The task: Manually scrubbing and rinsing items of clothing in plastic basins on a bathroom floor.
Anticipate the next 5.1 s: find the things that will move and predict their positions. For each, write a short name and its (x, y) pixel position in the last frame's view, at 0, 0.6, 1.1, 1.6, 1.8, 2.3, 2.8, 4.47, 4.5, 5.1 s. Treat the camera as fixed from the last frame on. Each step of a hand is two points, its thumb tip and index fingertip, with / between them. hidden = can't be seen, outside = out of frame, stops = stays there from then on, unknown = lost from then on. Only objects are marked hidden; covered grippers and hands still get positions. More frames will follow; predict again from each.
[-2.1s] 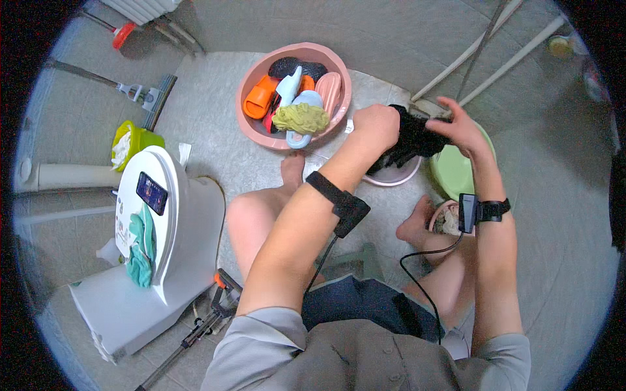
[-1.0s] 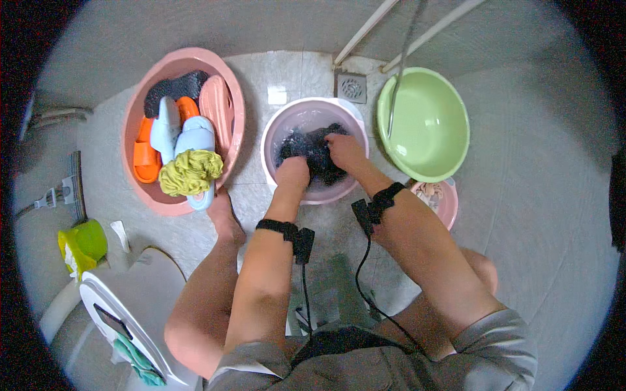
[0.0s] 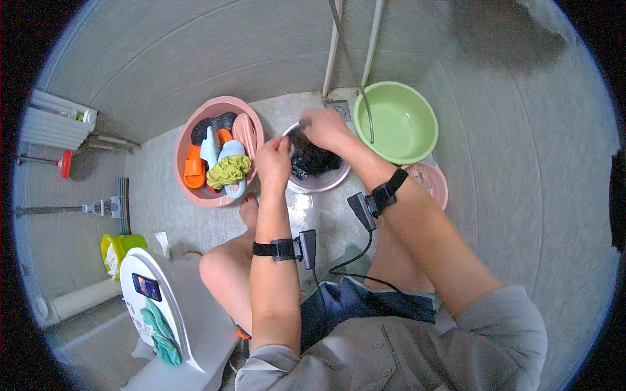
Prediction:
black garment: (313, 154) (320, 136) (319, 137) (314, 147) (318, 146) (315, 148) (311, 148) stops
left hand: (285, 136)/(283, 138) (300, 170)/(298, 174) (324, 176)/(306, 179) (231, 217)/(235, 207) (166, 283)/(171, 277) (168, 329)/(162, 328) (159, 329)/(160, 334) (150, 296)/(141, 301) (147, 296)/(140, 301) (145, 273)/(138, 289)
right hand: (307, 124)/(303, 120) (317, 104)/(313, 98) (316, 111)/(313, 100) (312, 114)/(310, 104) (317, 116)/(315, 105) (320, 118)/(318, 107) (318, 121)/(315, 110) (319, 124)/(317, 114) stops

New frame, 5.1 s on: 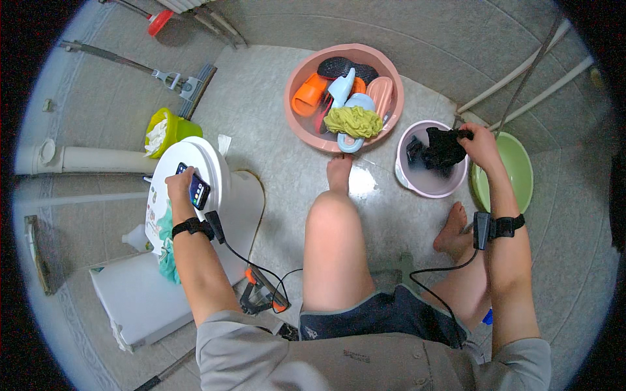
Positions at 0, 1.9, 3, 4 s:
black garment: (440, 150) (460, 148) (451, 149) (470, 157)
left hand: (191, 167)/(172, 179) (424, 157)/(402, 145) (183, 163)/(156, 180) (434, 132)/(433, 143)
right hand: (462, 137)/(462, 130) (481, 118)/(480, 115) (468, 130)/(470, 128) (472, 131)/(471, 124)

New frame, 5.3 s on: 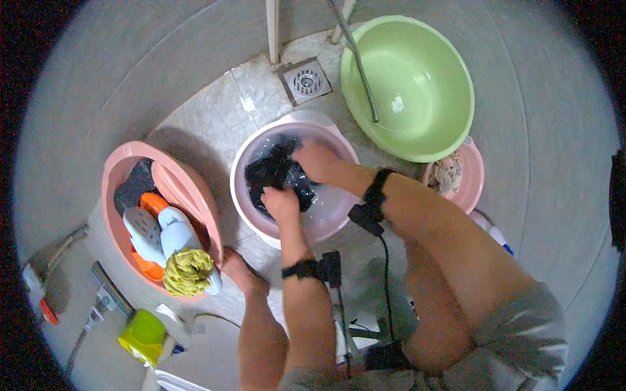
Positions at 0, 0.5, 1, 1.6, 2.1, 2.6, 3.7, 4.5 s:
black garment: (277, 174) (289, 177) (282, 174) (289, 177) (298, 178) (286, 180) (317, 168) (290, 188)
left hand: (286, 181)/(270, 183) (282, 170)/(305, 162) (282, 162)/(296, 160) (268, 168)/(287, 154) (272, 167)/(289, 158) (274, 173)/(291, 168) (271, 170)/(288, 156) (273, 172)/(288, 160)
right hand: (302, 163)/(300, 153) (310, 221)/(304, 204) (316, 173)/(302, 158) (310, 214)/(307, 200) (309, 172)/(318, 162) (296, 169)/(292, 162) (300, 177)/(281, 165) (306, 204)/(293, 195)

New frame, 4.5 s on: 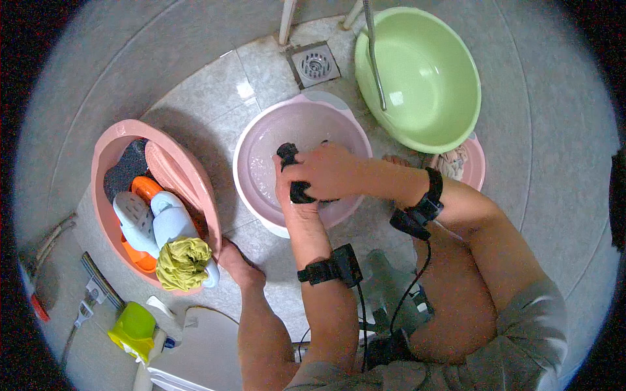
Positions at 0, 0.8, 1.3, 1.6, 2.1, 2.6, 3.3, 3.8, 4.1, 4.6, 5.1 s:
black garment: (294, 173) (280, 154) (243, 143) (253, 129) (253, 125) (255, 135) (279, 119) (273, 151) (268, 146) (275, 137) (269, 145)
lilac plastic basin: (302, 162) (293, 150) (272, 131) stops
left hand: (276, 156)/(292, 144) (221, 165)/(240, 139) (181, 169)/(182, 138) (270, 143)/(272, 134) (277, 150)/(257, 146) (241, 136)/(264, 119) (326, 150)/(306, 133) (241, 149)/(270, 131) (254, 145)/(276, 130) (275, 146)/(246, 137) (257, 140)/(259, 136)
right hand: (312, 190)/(297, 180) (340, 113)/(342, 108) (290, 99)/(292, 92) (280, 132)/(273, 103) (281, 124)/(279, 117) (271, 182)/(265, 171) (286, 135)/(275, 111) (277, 182)/(282, 167) (269, 180)/(281, 165) (288, 127)/(274, 117) (279, 145)/(275, 128)

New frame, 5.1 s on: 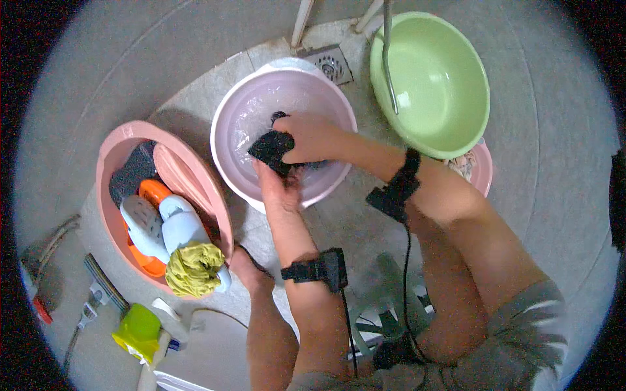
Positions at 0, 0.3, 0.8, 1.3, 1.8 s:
black garment: (276, 150) (295, 134) (285, 132) (284, 130) (293, 180)
left hand: (264, 145)/(265, 140) (274, 146)/(275, 138) (268, 155)/(250, 144) (269, 153)/(255, 136) (192, 174)/(186, 131)
right hand: (287, 150)/(283, 133) (314, 139)/(301, 110) (295, 128)/(279, 116) (287, 122)/(289, 117) (252, 81)/(221, 80)

